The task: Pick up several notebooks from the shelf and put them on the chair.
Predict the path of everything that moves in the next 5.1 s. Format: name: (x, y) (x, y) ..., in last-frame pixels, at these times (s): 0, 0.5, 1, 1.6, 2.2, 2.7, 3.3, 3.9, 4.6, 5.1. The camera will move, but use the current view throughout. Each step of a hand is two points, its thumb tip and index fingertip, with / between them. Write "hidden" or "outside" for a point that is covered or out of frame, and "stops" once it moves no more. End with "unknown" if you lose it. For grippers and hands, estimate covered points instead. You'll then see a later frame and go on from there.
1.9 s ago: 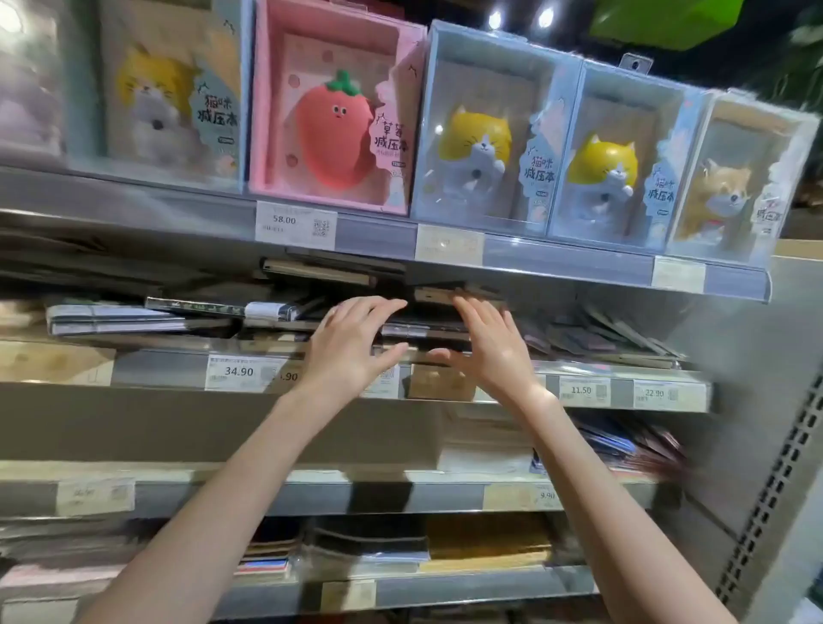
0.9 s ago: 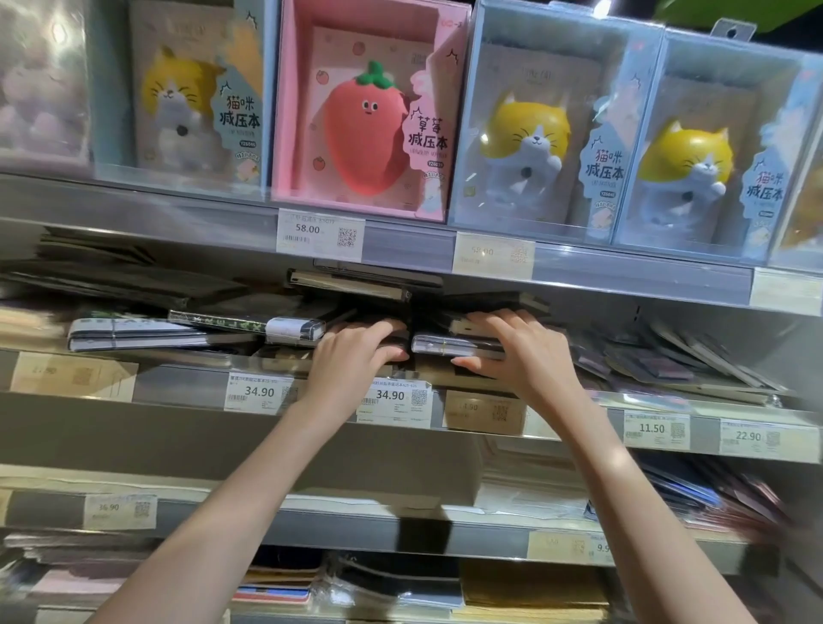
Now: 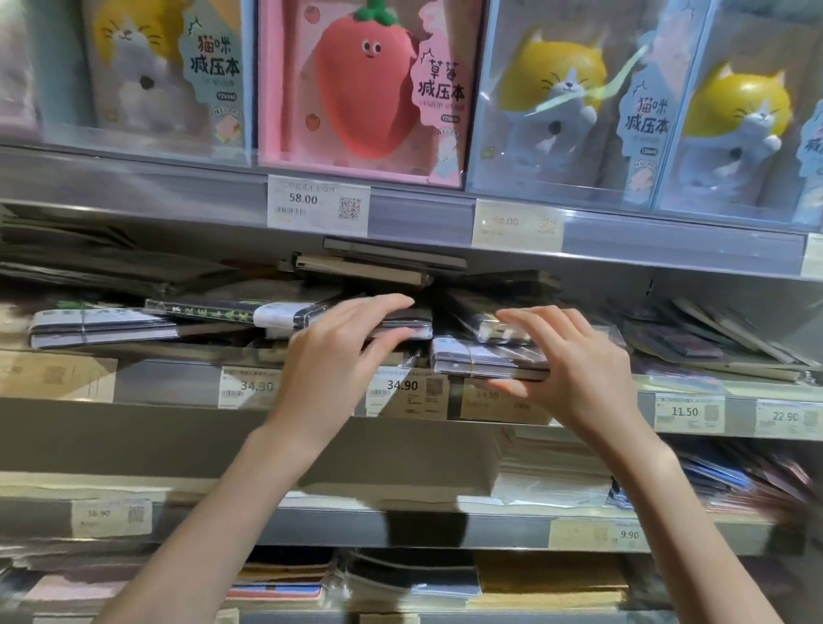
black RELAXED notebook with green lettering: (393, 253) (393, 253) (393, 253) (391, 250) (407, 296) (398, 307) (400, 309) (398, 348) (399, 380) (229, 591)
black checkered notebook with tan band: (521, 323) (513, 324) (524, 330) (540, 324) (543, 331) (553, 335) (554, 330) (573, 350) (569, 360) (496, 504)
black RELAXED notebook with teal lettering: (495, 359) (486, 358) (492, 360) (491, 358) (501, 362) (536, 372) (529, 363) (515, 418) (528, 490) outside
black RELAXED notebook with green lettering: (238, 311) (235, 298) (222, 280) (243, 298) stops
black RELAXED notebook with teal lettering: (379, 324) (355, 348) (355, 348) (355, 348) (355, 348) hidden hidden hidden hidden hidden
left hand: (409, 327)/(410, 292) (318, 293)/(329, 298) (343, 264)/(345, 266) (420, 268)/(416, 237) (420, 342)/(430, 310) (431, 348)/(421, 323) (437, 334)/(434, 320) (431, 380)/(423, 356) (462, 439)/(426, 419) outside
right hand: (487, 379)/(503, 314) (477, 378)/(500, 321) (470, 375)/(499, 318) (469, 378)/(500, 318) (467, 382)/(500, 321) (553, 358)/(593, 335) (527, 311)/(542, 307) (549, 354)/(550, 373) (536, 432)/(658, 450) outside

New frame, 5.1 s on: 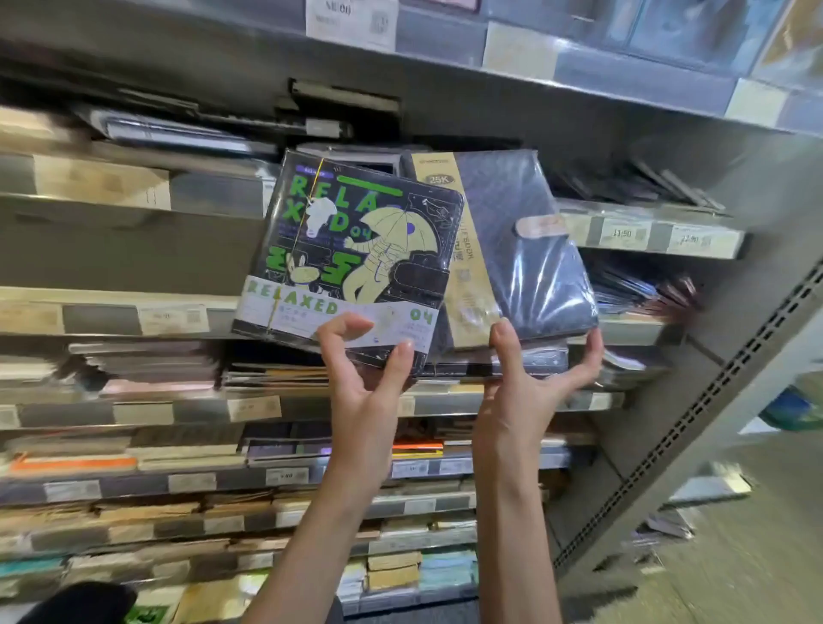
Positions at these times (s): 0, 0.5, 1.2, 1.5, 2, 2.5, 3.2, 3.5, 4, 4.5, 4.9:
black RELAXED notebook with green lettering: (351, 261) (153, 619) outside outside outside outside outside outside outside outside outside
black checkered notebook with tan band: (499, 248) (343, 506) outside outside outside outside outside outside outside outside outside
black RELAXED notebook with teal lettering: (469, 364) (370, 596) outside outside outside outside outside outside outside outside outside
left hand: (411, 340)/(372, 316) (310, 596)/(274, 572) outside outside outside outside outside outside outside outside outside
right hand: (496, 319)/(593, 318) (397, 539)/(473, 514) outside outside outside outside outside outside outside outside outside

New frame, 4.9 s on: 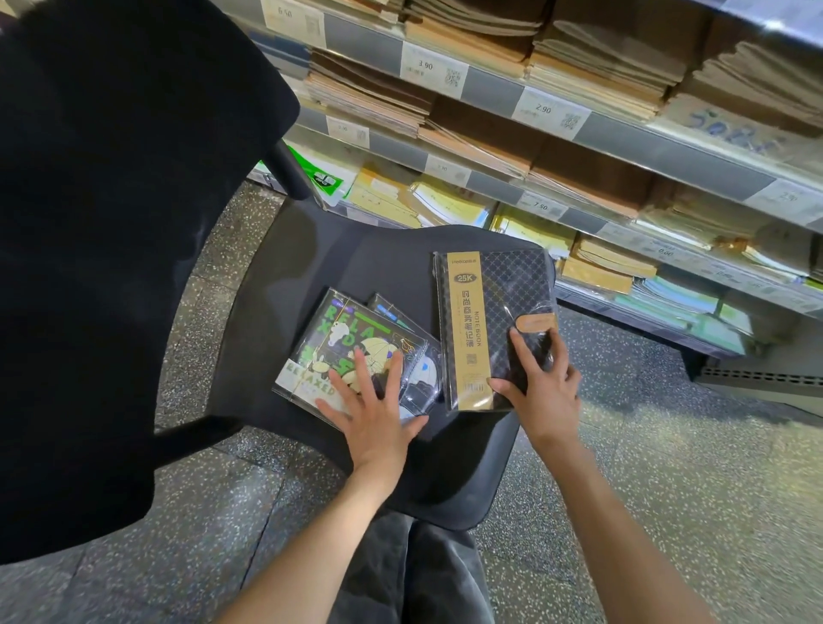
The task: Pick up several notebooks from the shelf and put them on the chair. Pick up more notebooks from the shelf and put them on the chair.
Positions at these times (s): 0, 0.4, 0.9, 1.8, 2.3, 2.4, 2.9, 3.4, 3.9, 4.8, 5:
black RELAXED notebook with green lettering: (348, 360) (310, 328) (336, 319) (339, 336) (301, 560) (301, 560) (301, 560) hidden hidden hidden hidden
black checkered notebook with tan band: (495, 331) (496, 327) (487, 319) (507, 337) (758, 547) (758, 547) (758, 547) hidden hidden hidden hidden
black RELAXED notebook with teal lettering: (409, 360) (378, 325) (382, 299) hidden hidden hidden hidden hidden hidden hidden hidden
left hand: (428, 410)/(389, 349) (399, 365)/(353, 312) (383, 358)/(373, 308) (408, 343)/(398, 303) (511, 259)/(518, 202) (566, 207)/(577, 142) unknown
right hand: (494, 377)/(516, 328) (498, 378)/(513, 329) (472, 376)/(497, 329) (493, 364)/(504, 323) (577, 306)/(594, 242) (645, 267)/(659, 196) unknown

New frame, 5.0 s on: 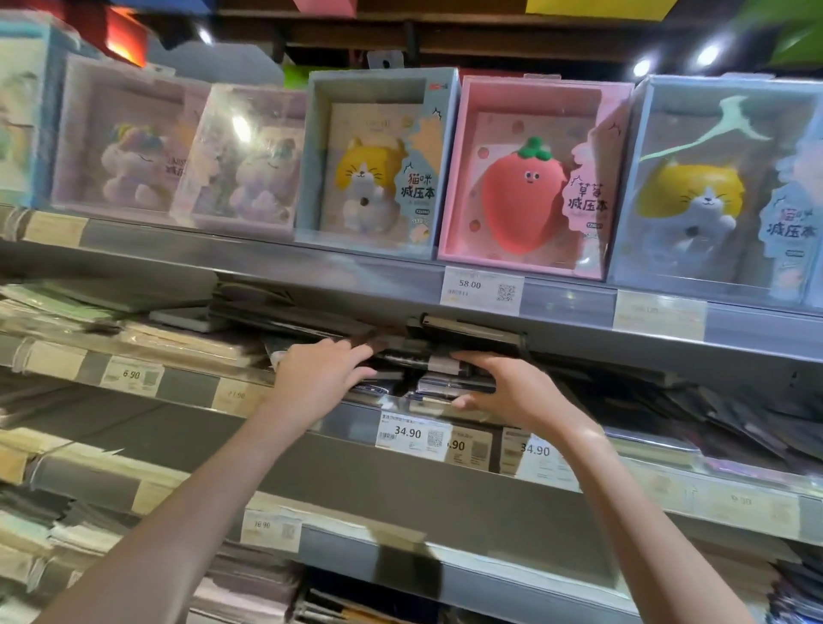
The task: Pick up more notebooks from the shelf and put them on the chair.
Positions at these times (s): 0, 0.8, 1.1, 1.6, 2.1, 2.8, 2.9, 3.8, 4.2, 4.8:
black RELAXED notebook with green lettering: (414, 360) (404, 356) (404, 356) (409, 370) (408, 368) (411, 367) (410, 368) (407, 376) (410, 375) (407, 413)
black RELAXED notebook with green lettering: (347, 376) (339, 373) (346, 375) (337, 384) (322, 383) (319, 376) (318, 376) (313, 388) (310, 390) (279, 430)
black RELAXED notebook with teal lettering: (463, 387) (468, 387) (472, 390) (485, 407) (503, 414) (514, 406) (512, 406) (534, 427) (530, 426) (547, 453)
left hand: (380, 361)/(372, 348) (332, 380)/(356, 337) (362, 383)/(367, 331) (386, 408)/(370, 352) (347, 402)/(314, 351) (381, 371)/(373, 341) (386, 369)/(381, 346) (328, 365)/(285, 395) (373, 365)/(351, 390) (345, 446)/(319, 447)
right hand: (448, 397)/(450, 338) (449, 388)/(452, 344) (451, 392)/(452, 348) (458, 415)/(453, 355) (470, 429)/(480, 396) (441, 387)/(459, 358) (446, 384)/(450, 366) (460, 372)/(481, 393) (443, 394)/(483, 403) (433, 470)/(486, 453)

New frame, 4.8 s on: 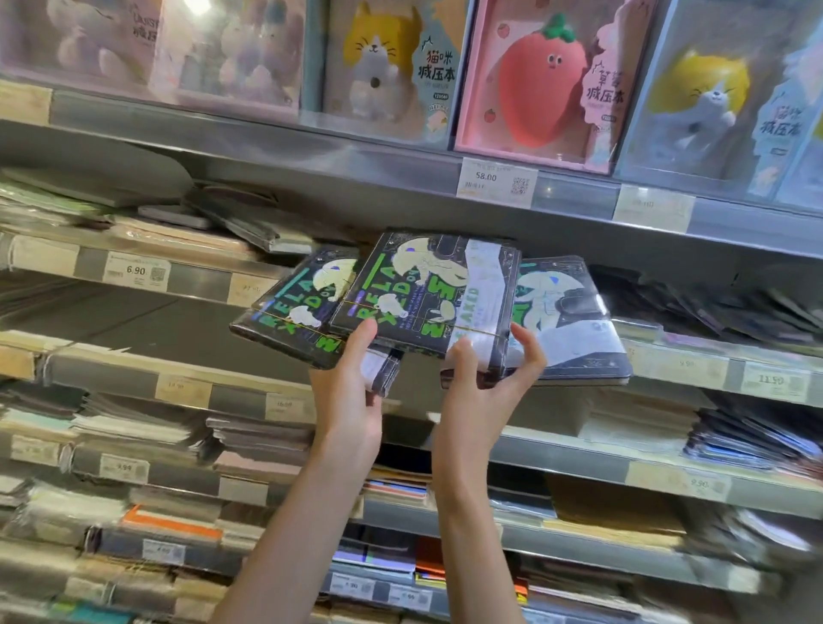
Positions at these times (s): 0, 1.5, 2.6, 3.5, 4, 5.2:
black RELAXED notebook with green lettering: (428, 297) outside outside outside outside outside
black RELAXED notebook with green lettering: (312, 313) outside outside outside outside hidden
black RELAXED notebook with teal lettering: (556, 322) outside outside outside outside outside
left hand: (377, 324)/(346, 330) outside outside outside outside outside
right hand: (460, 338)/(509, 321) outside outside outside outside outside

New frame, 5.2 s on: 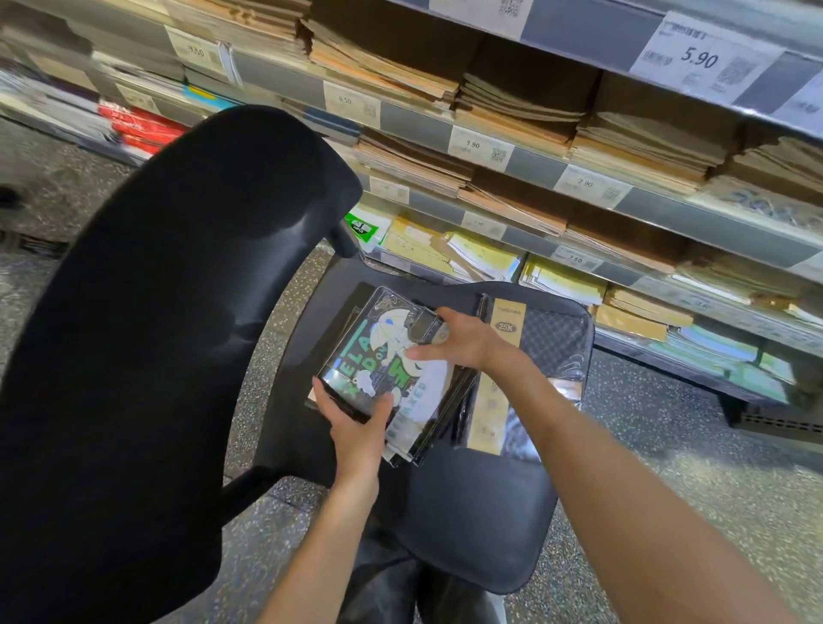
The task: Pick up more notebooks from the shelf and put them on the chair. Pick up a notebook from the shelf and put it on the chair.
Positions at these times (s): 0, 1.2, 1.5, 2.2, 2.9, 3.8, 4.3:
black RELAXED notebook with teal lettering: (390, 367) (391, 354) (393, 371) (385, 375) (381, 467) hidden hidden
left hand: (390, 390)/(314, 376) (379, 371)/(343, 291) (378, 385)/(351, 300) (384, 377)/(388, 325) (652, 204)/(649, 149) unknown
right hand: (405, 350)/(436, 304) (401, 384)/(443, 354) (401, 405)/(439, 376) (440, 393)/(456, 370) (712, 270)/(731, 183) unknown

